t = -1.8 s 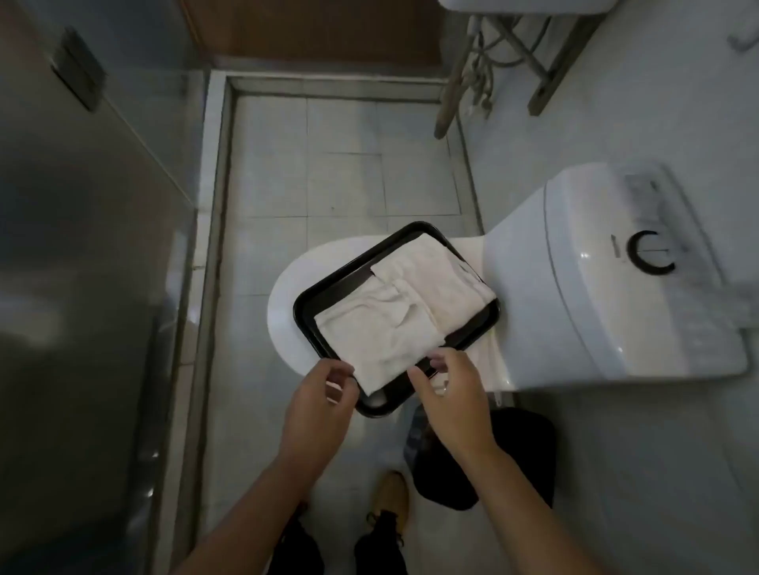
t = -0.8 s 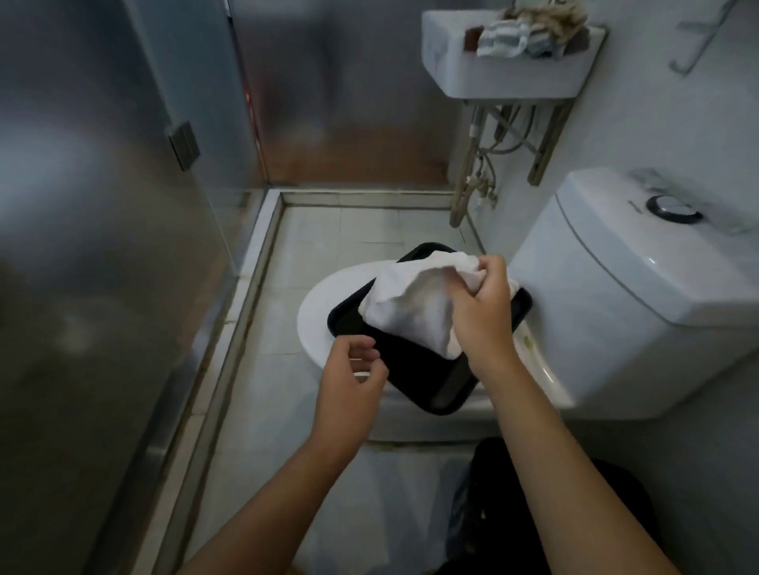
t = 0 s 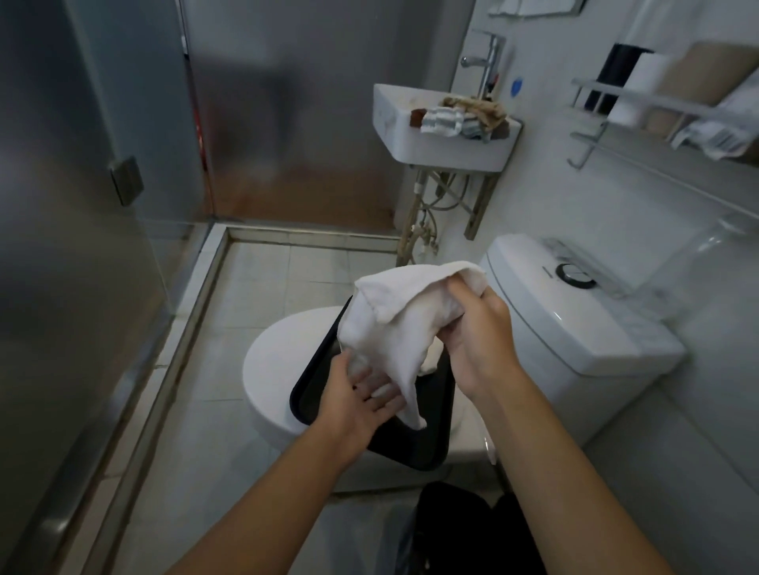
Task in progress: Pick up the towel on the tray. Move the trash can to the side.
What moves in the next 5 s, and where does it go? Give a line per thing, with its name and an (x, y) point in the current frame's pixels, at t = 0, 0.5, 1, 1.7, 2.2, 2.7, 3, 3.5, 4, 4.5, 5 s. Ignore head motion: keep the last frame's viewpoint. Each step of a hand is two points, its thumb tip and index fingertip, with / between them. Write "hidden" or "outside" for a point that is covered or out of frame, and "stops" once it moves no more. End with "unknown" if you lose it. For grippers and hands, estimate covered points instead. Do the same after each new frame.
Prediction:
white towel: (401, 326) (423, 420) (366, 540) outside outside outside outside outside outside outside (374, 558)
small black trash can: (448, 533) (448, 533) (448, 533) (448, 533) (448, 533) (448, 533) (448, 533) (449, 561) (416, 558) outside (351, 569)
left hand: (359, 351)/(381, 368) (368, 402)/(420, 394) (335, 500)/(343, 497) outside (432, 553)/(425, 534) (448, 546)/(442, 524) (460, 518)/(468, 517) outside outside (334, 573)/outside (304, 566)/outside
right hand: (449, 278)/(440, 275) (502, 374)/(518, 342) outside/(445, 550) outside/(393, 495) (463, 561)/(466, 571) (507, 530)/(471, 533) (530, 569)/(527, 542) outside outside/(567, 559) outside/(466, 558) (386, 566)/(388, 564)

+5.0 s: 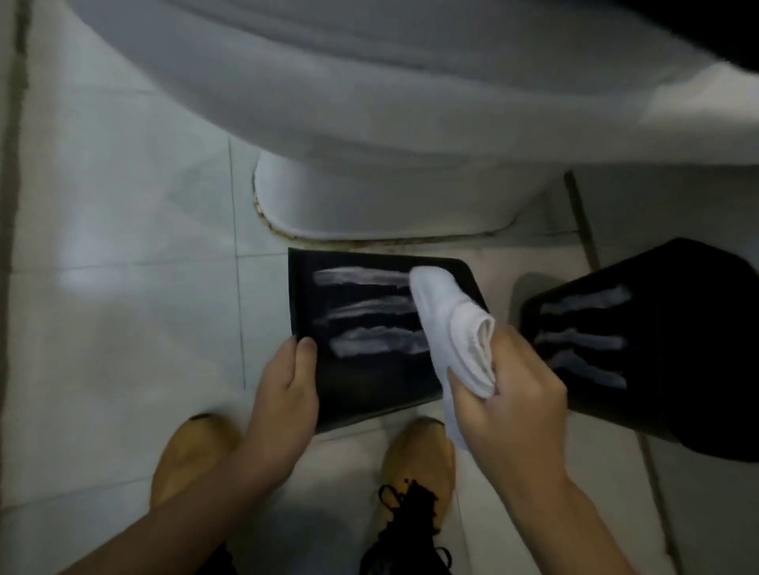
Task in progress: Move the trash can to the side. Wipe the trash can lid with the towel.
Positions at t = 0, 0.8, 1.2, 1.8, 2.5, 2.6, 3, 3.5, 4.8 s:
white towel: (454, 338) (341, 311) (331, 353) (361, 287) (315, 342) (359, 295) (351, 323) (397, 321) (455, 332)
small black trash can: (382, 336) (363, 331) (363, 331) (359, 333) (364, 328) (360, 331) (362, 332) (370, 332) (376, 330)
left hand: (304, 335)/(331, 349) (293, 350)/(312, 363) (297, 361)/(312, 367) (293, 353)/(311, 367) (303, 364)/(316, 371) (290, 352)/(306, 373) (292, 357)/(304, 375) (289, 351)/(302, 375) (288, 346)/(299, 374)
right hand: (469, 347)/(468, 341) (337, 320)/(345, 286) (330, 370)/(327, 323) (346, 258)/(363, 234) (322, 355)/(306, 318) (348, 277)/(359, 241) (346, 325)/(353, 283) (380, 296)/(401, 267) (451, 307)/(470, 290)

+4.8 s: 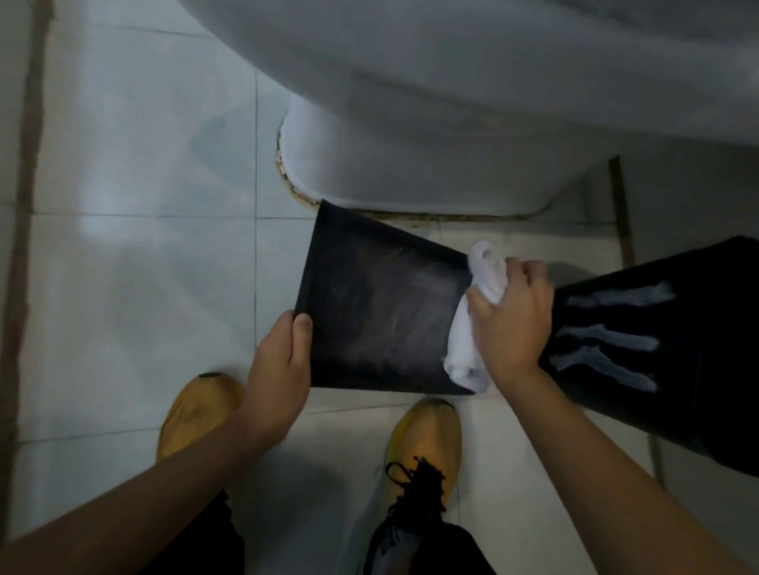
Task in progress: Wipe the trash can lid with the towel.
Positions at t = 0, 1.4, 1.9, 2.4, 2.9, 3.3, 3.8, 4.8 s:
white towel: (474, 318) (411, 282) (477, 293) (415, 336) (404, 313) (421, 250) (407, 257) (461, 283)
left hand: (302, 314)/(311, 344) (300, 306)/(311, 333) (302, 316)/(315, 341) (301, 316)/(313, 338) (302, 291)/(324, 308) (300, 297)/(318, 324) (295, 290)/(312, 321) (292, 294)/(312, 321)
right hand: (474, 291)/(495, 275) (410, 265)/(435, 235) (485, 262)/(497, 260) (438, 299)/(441, 290) (372, 334)/(394, 288) (415, 207)/(426, 200) (399, 232)/(408, 212) (466, 250)/(486, 237)

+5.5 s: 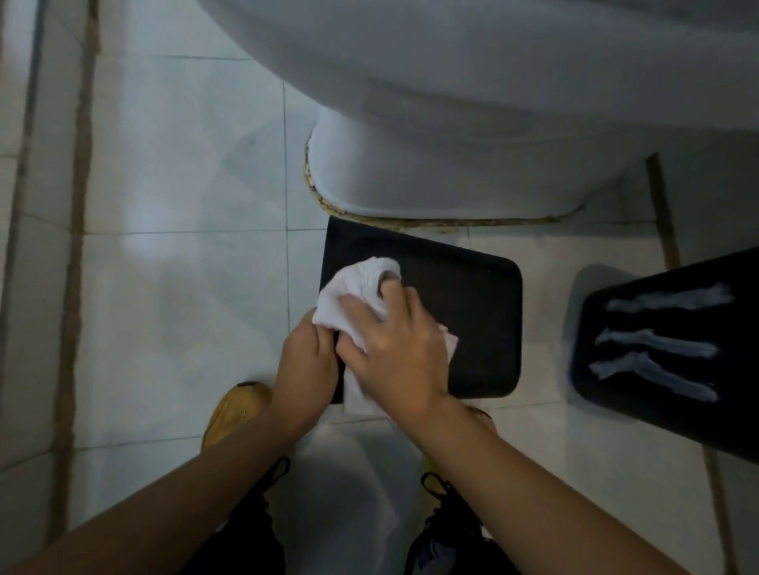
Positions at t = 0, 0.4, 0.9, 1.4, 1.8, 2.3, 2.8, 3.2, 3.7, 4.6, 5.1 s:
white towel: (365, 314) (394, 261) (372, 253) (505, 276) (408, 313) (419, 325) (506, 309) (541, 325) (462, 326) (414, 317) (429, 314)
small black trash can: (421, 314) (420, 314) (419, 314) (416, 316) (416, 319) (415, 315) (412, 319) (423, 327) (437, 312) stops
left hand: (324, 313)/(344, 327) (324, 305)/(342, 333) (320, 307)/(335, 339) (323, 305)/(339, 329) (319, 307)/(335, 339) (322, 305)/(339, 333) (319, 275)/(346, 291) (360, 219)/(377, 246) (322, 280)/(350, 279) (329, 291)/(348, 299) (328, 293)/(351, 300)
right hand: (349, 327)/(354, 294) (382, 224)/(392, 208) (367, 216)/(377, 203) (512, 237)/(522, 230) (394, 312)/(399, 283) (403, 322)/(414, 292) (503, 271)/(515, 260) (549, 285)/(563, 272) (450, 327)/(451, 287) (398, 320)/(406, 283) (413, 297)/(420, 269)

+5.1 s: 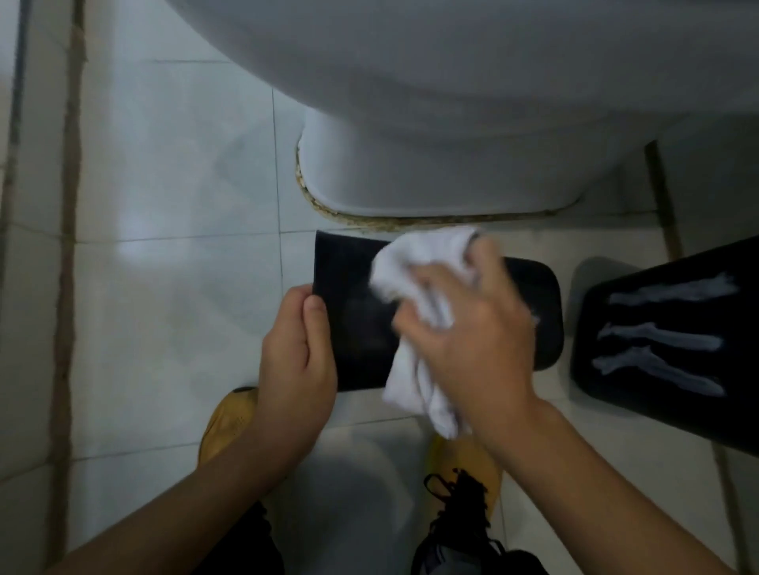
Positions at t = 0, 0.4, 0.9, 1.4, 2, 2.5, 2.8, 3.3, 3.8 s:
white towel: (421, 314) (422, 321) (415, 319) (464, 318) (506, 319) (501, 318) (526, 318) (497, 321) (427, 317)
right hand: (404, 298)/(411, 268) (405, 302)/(416, 277) (398, 315)/(405, 286) (453, 294)/(465, 270) (499, 284)/(506, 265) (491, 277)/(508, 259) (518, 283)/(524, 266) (488, 293)/(492, 265) (416, 287)/(428, 256)

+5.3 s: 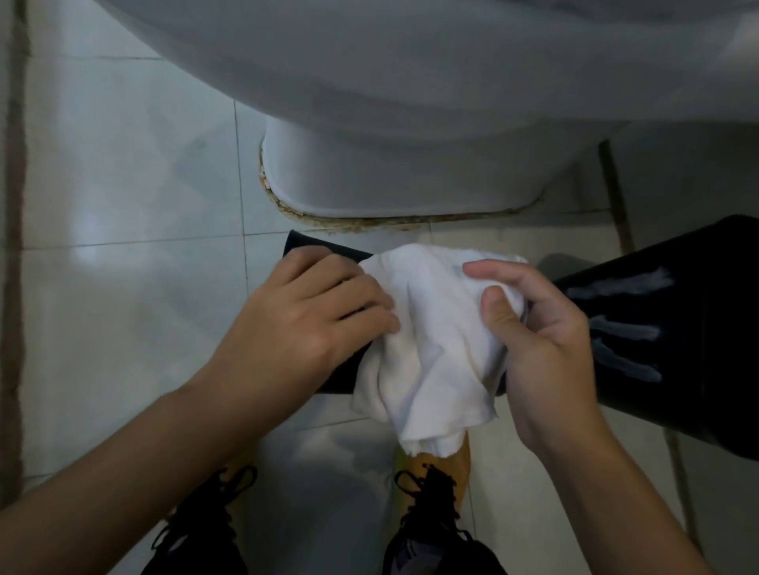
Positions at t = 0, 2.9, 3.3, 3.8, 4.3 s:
white towel: (433, 341) (526, 253) (453, 307) (391, 303) (488, 302)
left hand: (379, 316)/(386, 311) (433, 222)/(407, 203) (407, 194)/(417, 218) (287, 280)/(307, 317) (287, 277)/(306, 317)
right hand: (482, 293)/(466, 281) (572, 261)/(592, 247) (479, 334)/(427, 305) (373, 330)/(391, 287) (471, 315)/(484, 292)

